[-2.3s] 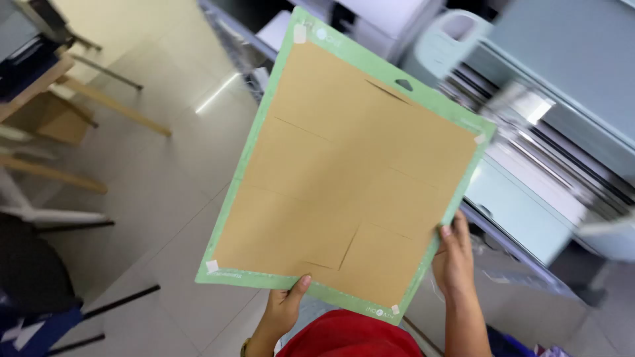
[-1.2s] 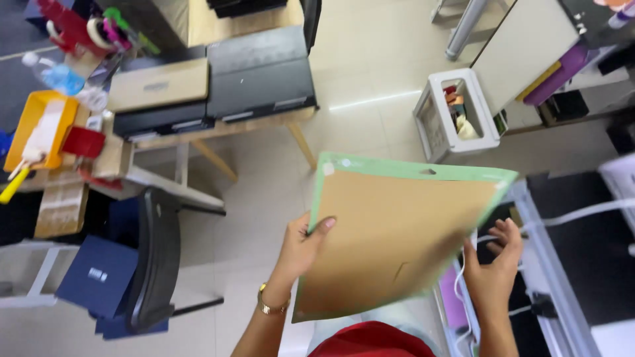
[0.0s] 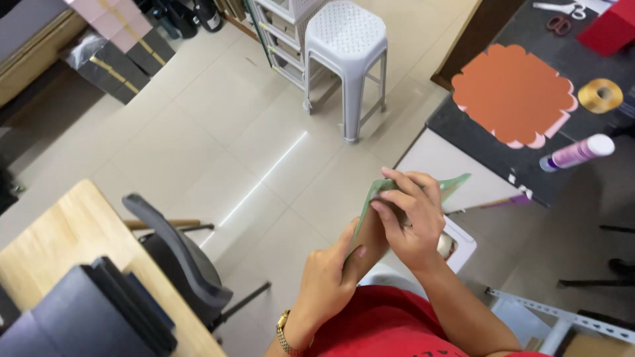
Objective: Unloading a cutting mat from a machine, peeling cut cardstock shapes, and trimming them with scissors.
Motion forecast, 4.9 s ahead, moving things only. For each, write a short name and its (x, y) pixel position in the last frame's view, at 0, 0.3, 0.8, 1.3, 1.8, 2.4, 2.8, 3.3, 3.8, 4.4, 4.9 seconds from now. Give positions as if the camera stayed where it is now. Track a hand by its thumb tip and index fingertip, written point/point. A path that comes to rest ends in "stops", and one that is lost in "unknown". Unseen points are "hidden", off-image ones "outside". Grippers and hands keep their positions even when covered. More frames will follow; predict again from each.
green cutting mat with tan cardstock: (382, 233) (351, 107) outside outside outside outside outside outside outside outside outside
small white tape piece: (472, 189) (402, 67) hidden hidden hidden hidden hidden hidden hidden hidden hidden
left hand: (359, 252)/(361, 219) (331, 135)/(336, 108) (333, 26)/outside outside outside outside outside outside outside outside outside
right hand: (380, 197)/(383, 195) (355, 65)/(354, 64) outside outside outside outside outside outside outside outside outside

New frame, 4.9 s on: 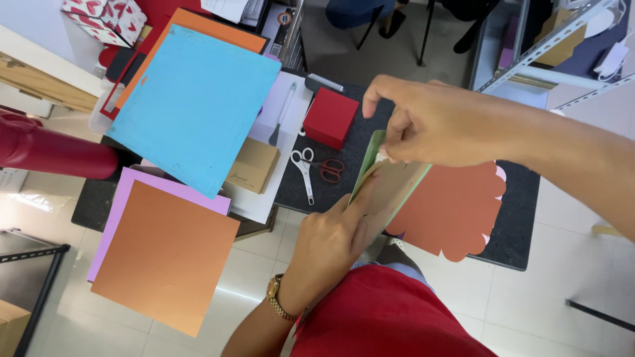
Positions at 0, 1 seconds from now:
green cutting mat with tan cardstock: (387, 193) (373, 189)
small white tape piece: (382, 155) (364, 153)
left hand: (362, 219)/(376, 175) (348, 214)/(360, 165)
right hand: (382, 151)/(371, 124) (371, 150)/(370, 159)

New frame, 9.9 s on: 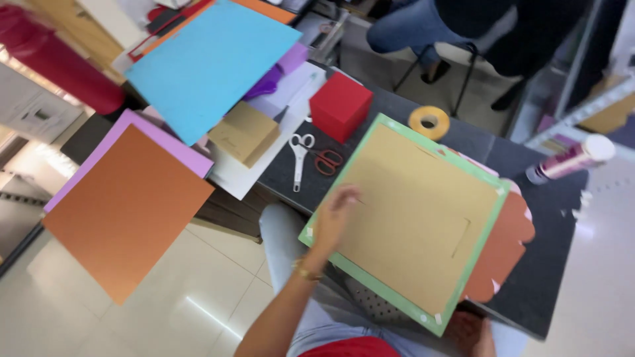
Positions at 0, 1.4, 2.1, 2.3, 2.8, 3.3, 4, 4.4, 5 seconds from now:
green cutting mat with tan cardstock: (407, 220) (407, 221) (384, 237) (384, 237) (384, 237) (384, 237) (384, 237) (384, 237) (410, 224)
small white tape piece: (500, 191) (505, 188) (494, 204) (491, 209) (490, 214) (492, 212) (581, 221) (578, 214) (578, 214)
small white tape piece: (439, 318) (446, 323) (428, 348) (428, 348) (428, 348) (428, 348) (428, 348) (428, 348) hidden
small white tape piece: (310, 232) (322, 242) (296, 255) stops
left hand: (352, 198)/(356, 187) (481, 220)/(483, 178) (483, 215)/(484, 206) (482, 215)/(483, 208) (482, 215)/(480, 209) (480, 214)/(484, 210) (484, 216)/(486, 210) (484, 213)/(485, 209) (490, 166)/(489, 170)
right hand: (495, 317)/(464, 314) (515, 311)/(516, 301) (500, 219)/(496, 205) (495, 218)/(492, 209) (495, 215)/(496, 212) (495, 218)/(495, 216) (576, 229)/(577, 229) (567, 225)/(592, 224) (470, 322)/(490, 305)

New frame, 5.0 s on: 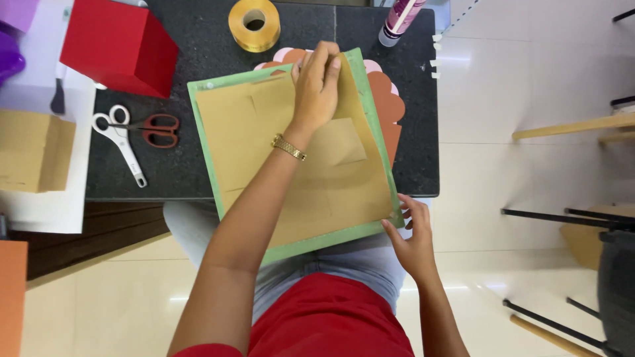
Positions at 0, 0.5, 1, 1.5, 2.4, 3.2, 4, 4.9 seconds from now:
green cutting mat with tan cardstock: (296, 159) (296, 148) (293, 142) stops
small white tape piece: hidden hidden hidden (387, 214) (431, 214) (423, 201) (418, 151) (441, 71)
left hand: (337, 60)/(339, 63) (334, 60)/(338, 59) (372, 218)/(398, 183) (377, 215)/(398, 183) (382, 217)/(402, 181) (414, 219)/(423, 199) (387, 205)/(379, 154) unknown
right hand: (383, 222)/(394, 198) (393, 214)/(393, 202) (389, 209)/(393, 207) (388, 210)/(391, 212) (431, 215)/(428, 218) (425, 206)/(432, 201) (423, 143)/(423, 145) (450, 70)/(467, 57)

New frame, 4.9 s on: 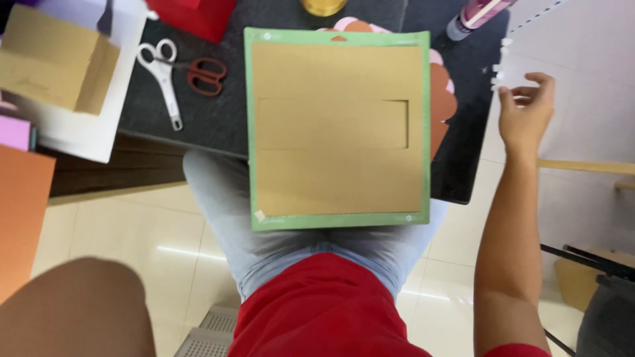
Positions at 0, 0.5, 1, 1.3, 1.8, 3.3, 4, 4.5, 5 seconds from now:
small white tape piece: (260, 215) (260, 215) (260, 215) (260, 215) (255, 222) (491, 123) (495, 104) stops
right hand: (504, 88)/(526, 78) (507, 115)/(526, 99) (341, 160)/(337, 152) (261, 218)/(257, 214) (257, 217)/(256, 218) (497, 107)/(510, 103) (421, 154)/(425, 150) (391, 171)/(421, 148) (383, 168)/(416, 141)

